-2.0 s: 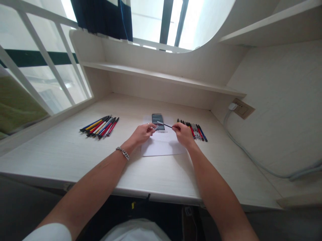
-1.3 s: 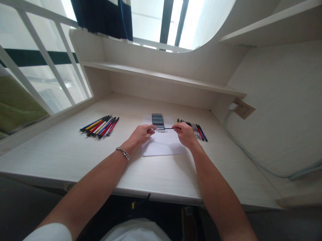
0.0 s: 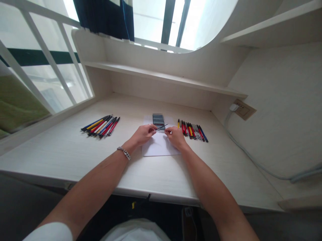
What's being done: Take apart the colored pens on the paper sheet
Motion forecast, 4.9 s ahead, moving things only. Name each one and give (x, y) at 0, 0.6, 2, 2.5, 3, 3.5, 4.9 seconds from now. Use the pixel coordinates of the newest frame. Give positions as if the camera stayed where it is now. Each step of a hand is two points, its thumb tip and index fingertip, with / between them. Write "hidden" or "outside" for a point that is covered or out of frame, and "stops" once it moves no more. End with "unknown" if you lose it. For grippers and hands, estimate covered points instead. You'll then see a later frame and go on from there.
silver-gray pen barrel section: (162, 132) (162, 132) (162, 132) (162, 132) (164, 131) (173, 125) (167, 130)
right hand: (166, 132)/(164, 132) (164, 134)/(163, 134) (168, 132)/(166, 126) (168, 132)/(166, 133) (168, 132)/(167, 132) (178, 125)/(177, 125) (171, 130)/(169, 129)

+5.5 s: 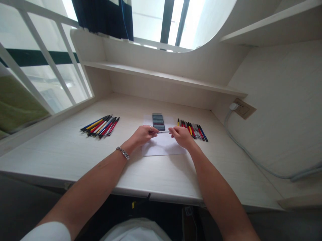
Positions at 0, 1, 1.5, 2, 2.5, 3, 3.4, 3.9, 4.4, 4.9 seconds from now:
silver-gray pen: (164, 132) (164, 132) (163, 132) (164, 130) (176, 123) (187, 129) (188, 129) (188, 129) (187, 128) (175, 127)
left hand: (157, 135)/(159, 133) (157, 134)/(159, 133) (156, 134)/(159, 133) (155, 133)/(157, 130) (159, 134)/(159, 129) (158, 134)/(158, 131) (158, 135)/(158, 133) (157, 134)/(158, 132) (149, 131)/(154, 129) (143, 131)/(150, 126)
right hand: (170, 129)/(169, 135) (169, 131)/(169, 135) (168, 132)/(169, 136) (171, 130)/(170, 130) (170, 123)/(171, 128) (197, 112)/(190, 125) (199, 112)/(191, 124) (199, 112)/(191, 125) (191, 113)/(185, 123) (177, 121)/(173, 125)

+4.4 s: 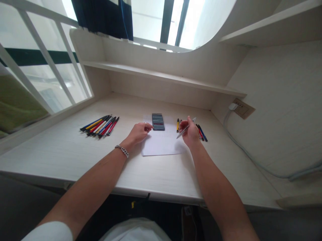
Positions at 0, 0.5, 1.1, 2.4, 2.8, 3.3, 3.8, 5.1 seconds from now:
silver-gray pen: (186, 128) (174, 127) (167, 132) (154, 134) (154, 135) (154, 135) (165, 128) (159, 131)
right hand: (190, 113)/(184, 122) (177, 120)/(172, 124) (157, 133)/(159, 133) (149, 136)/(149, 137) (148, 136)/(148, 137) (148, 136)/(148, 137) (156, 126)/(158, 129) (163, 135)/(162, 138)

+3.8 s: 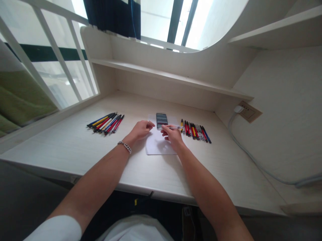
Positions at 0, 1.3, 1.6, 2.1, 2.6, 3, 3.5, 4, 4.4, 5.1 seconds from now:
silver-gray pen: (170, 128) (165, 131) (184, 120) (214, 134) (211, 135) (208, 133) (211, 134) stops
red pen with black clicker: (119, 123) (119, 123) (119, 123) (119, 123) (119, 123) (119, 123) (119, 123) (121, 121) (142, 123) (163, 136)
left hand: (152, 129)/(155, 127) (157, 130)/(158, 126) (155, 130)/(156, 127) (155, 132)/(156, 129) (155, 131)/(156, 129) (152, 129)/(153, 127) (120, 125)/(118, 126) (120, 127)/(116, 126) (135, 128)/(133, 130) (156, 134)/(156, 135)
right hand: (161, 126)/(162, 128) (168, 135)/(166, 137) (185, 125)/(184, 125) (212, 137)/(212, 136) (209, 137)/(208, 136) (209, 136)/(208, 136) (210, 134)/(211, 132) (206, 130)/(206, 128) (201, 128)/(200, 127) (195, 129)/(193, 128)

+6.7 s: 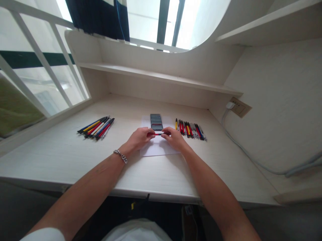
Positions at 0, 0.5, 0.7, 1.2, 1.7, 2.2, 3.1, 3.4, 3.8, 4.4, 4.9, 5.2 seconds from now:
red pen with black clicker: (157, 135) (158, 135) (157, 135) (156, 135) (156, 135) (156, 135) (155, 135) (154, 134) (150, 133) (150, 133) (151, 134) (149, 132)
black pen grip tip: hidden hidden hidden hidden hidden hidden hidden hidden (168, 132) (160, 133) stops
left hand: (155, 136)/(155, 136) (156, 136)/(156, 135) (156, 135)/(156, 137) (156, 136)/(156, 137) (156, 136)/(156, 137) (156, 136)/(156, 137) (154, 135)/(158, 134) (152, 136)/(158, 134) (147, 136)/(153, 134) (148, 136)/(153, 134) (149, 136)/(155, 135) (146, 135)/(152, 133)
right hand: (162, 135)/(161, 133) (161, 133)/(162, 139) (160, 134)/(160, 135) (163, 131)/(164, 137) (162, 131)/(163, 138) (162, 132)/(162, 137) (162, 133)/(161, 135) (164, 134)/(163, 133) (170, 133)/(169, 132) (164, 133)/(161, 132) (163, 133)/(159, 134) (166, 133)/(164, 133)

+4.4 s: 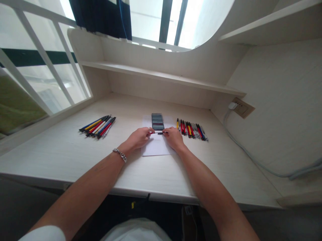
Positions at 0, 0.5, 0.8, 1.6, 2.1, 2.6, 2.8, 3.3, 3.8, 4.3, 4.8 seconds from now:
red pen with black clicker: (151, 133) (152, 133) (150, 132) (153, 134) (149, 131) (157, 135) (158, 137) (155, 134) (157, 134) (161, 136) (160, 142)
thin pale ink refill: (156, 133) (159, 133) (161, 131) (161, 135) (161, 139) stops
left hand: (149, 136)/(155, 134) (150, 136)/(156, 134) (147, 135)/(153, 132) (153, 136)/(158, 135) (150, 131)/(152, 132) (158, 135)/(160, 136) (158, 137)/(159, 139) (155, 134)/(156, 135) (157, 134)/(157, 134) (156, 138)/(158, 136) (154, 137)/(155, 137)
right hand: (165, 133)/(162, 132) (164, 133)/(161, 134) (168, 133)/(165, 133) (164, 134)/(161, 135) (169, 138)/(166, 139) (160, 131)/(158, 136) (158, 133)/(157, 138) (162, 139)/(159, 137) (160, 138)/(158, 134) (167, 138)/(166, 137) (170, 141)/(168, 139)

